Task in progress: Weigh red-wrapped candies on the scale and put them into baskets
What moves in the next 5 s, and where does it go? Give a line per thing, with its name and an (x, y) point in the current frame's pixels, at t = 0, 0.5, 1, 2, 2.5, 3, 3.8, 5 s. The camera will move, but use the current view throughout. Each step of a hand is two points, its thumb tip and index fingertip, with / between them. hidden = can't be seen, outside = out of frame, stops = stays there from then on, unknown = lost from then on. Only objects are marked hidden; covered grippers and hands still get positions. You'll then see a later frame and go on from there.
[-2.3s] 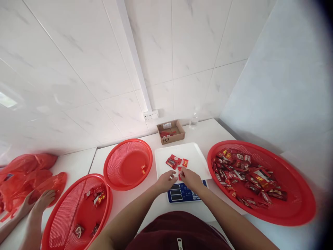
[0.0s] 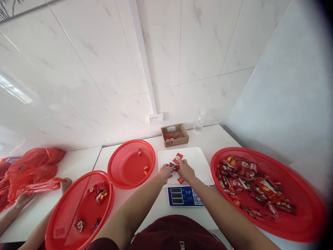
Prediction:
red plastic basket: (132, 164) (132, 164) (132, 164) (132, 164) (132, 164) (133, 164) (135, 176) (130, 169)
small red candy with yellow label: (181, 180) (181, 180) (181, 180) (178, 180) (162, 188) hidden hidden hidden
dark red candy packet: (173, 166) (171, 169) (168, 176) (166, 187) (161, 192) (137, 177) stops
red candy packet with round logo: (178, 158) (177, 164) (177, 164) (163, 178) (160, 180) (136, 168) stops
red packet with white lettering: hidden hidden hidden hidden hidden (197, 243) (179, 219) (173, 166)
left hand: (173, 165)/(172, 164) (169, 162)/(170, 163) (167, 165)/(169, 167) (166, 177)/(166, 180) (161, 181)/(160, 181) (137, 190)/(138, 178) (123, 200)/(125, 197) (153, 186)/(154, 179)
right hand: (179, 168)/(177, 162) (184, 165)/(180, 163) (180, 166)/(177, 165) (183, 179)/(181, 179) (164, 191)/(162, 189) (178, 214)/(179, 211) (170, 205)/(171, 204) (226, 184)/(224, 178)

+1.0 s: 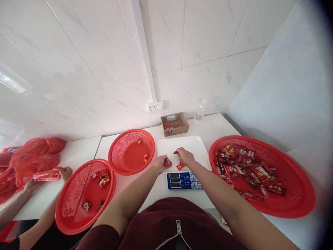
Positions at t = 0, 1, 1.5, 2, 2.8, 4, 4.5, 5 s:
red plastic basket: (132, 151) (132, 151) (132, 151) (132, 152) (136, 164) (130, 158) (133, 157) (133, 157)
small red candy with yellow label: (180, 166) (177, 167) (161, 174) hidden hidden hidden hidden hidden
dark red candy packet: (168, 163) (165, 173) (160, 178) (137, 165) stops
red candy packet with round logo: (176, 152) (162, 165) (159, 167) (136, 156) stops
red packet with white lettering: hidden hidden hidden (192, 220) (177, 200) (172, 153) stops
left hand: (166, 153)/(168, 155) (165, 164)/(166, 167) (160, 168)/(160, 168) (137, 176)/(138, 165) (124, 185)/(127, 183) (152, 172)/(153, 166) (173, 170)/(172, 167) (178, 172)/(176, 169)
right hand: (179, 154)/(176, 153) (181, 166)/(180, 166) (163, 177)/(162, 175) (176, 197)/(177, 194) (168, 189)/(170, 188) (223, 169)/(221, 164) (235, 163)/(233, 163) (229, 162)/(227, 152)

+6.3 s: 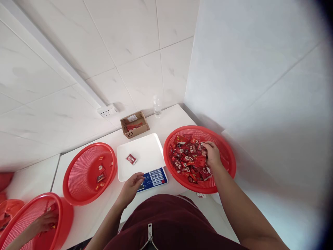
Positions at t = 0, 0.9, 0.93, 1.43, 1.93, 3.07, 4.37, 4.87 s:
large plain red packet: (201, 160) (135, 172) (134, 170) (131, 168) stops
small dark red candy: hidden (160, 163) (160, 164) (147, 161) (141, 153) stops
red packet with white emblem: hidden (163, 174) (162, 175) (151, 174) (126, 198) (111, 219) (141, 161) (141, 161)
left hand: (144, 179)/(144, 175) (128, 173)/(127, 169) (127, 173)/(124, 168) (117, 188)/(120, 183) (119, 208)/(125, 198) (104, 213)/(104, 213) (121, 204)/(124, 204) (134, 203)/(135, 201)
right hand: (202, 143)/(205, 145) (153, 166)/(156, 168) (153, 167)/(156, 168) (140, 166)/(143, 163) (121, 192)/(124, 186) (102, 217)/(104, 227) (171, 169)/(170, 165) (197, 168)/(195, 160)

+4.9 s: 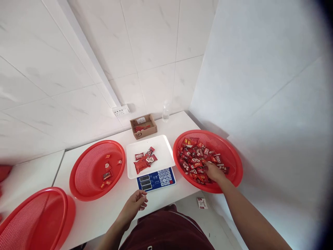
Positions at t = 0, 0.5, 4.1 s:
left hand: (148, 196)/(147, 196) (151, 192)/(150, 192) (127, 202)/(128, 201)
right hand: (205, 169)/(202, 162) (209, 157)/(208, 152) unknown

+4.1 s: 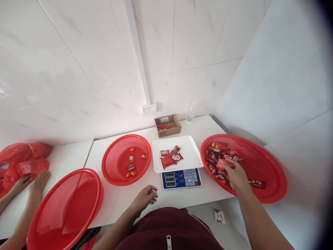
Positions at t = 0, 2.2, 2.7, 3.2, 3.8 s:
red plastic basket: (66, 209) hidden (131, 156) stops
red plastic basket: (126, 159) (126, 159) (104, 193) (98, 193) (77, 198)
small bright red candy: hidden (182, 182) (180, 195) (182, 191) (196, 186)

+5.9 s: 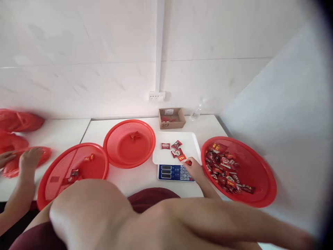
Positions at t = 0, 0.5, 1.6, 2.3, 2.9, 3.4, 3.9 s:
red packet with white lettering: (165, 146) (165, 146) (165, 146) (172, 147) (136, 144) stops
small dark red candy: (177, 144) (177, 144) (173, 147) (172, 150) (125, 150) stops
small red candy with yellow label: (182, 158) (181, 159) (138, 139) stops
small bright red candy: (188, 162) hidden hidden hidden hidden (140, 166) (143, 175)
right hand: (184, 162)/(187, 164) (183, 161)/(176, 150) (172, 146)/(169, 139) (171, 147)/(167, 145) (145, 150)/(147, 147) (136, 168)/(139, 161) (141, 176)/(140, 176)

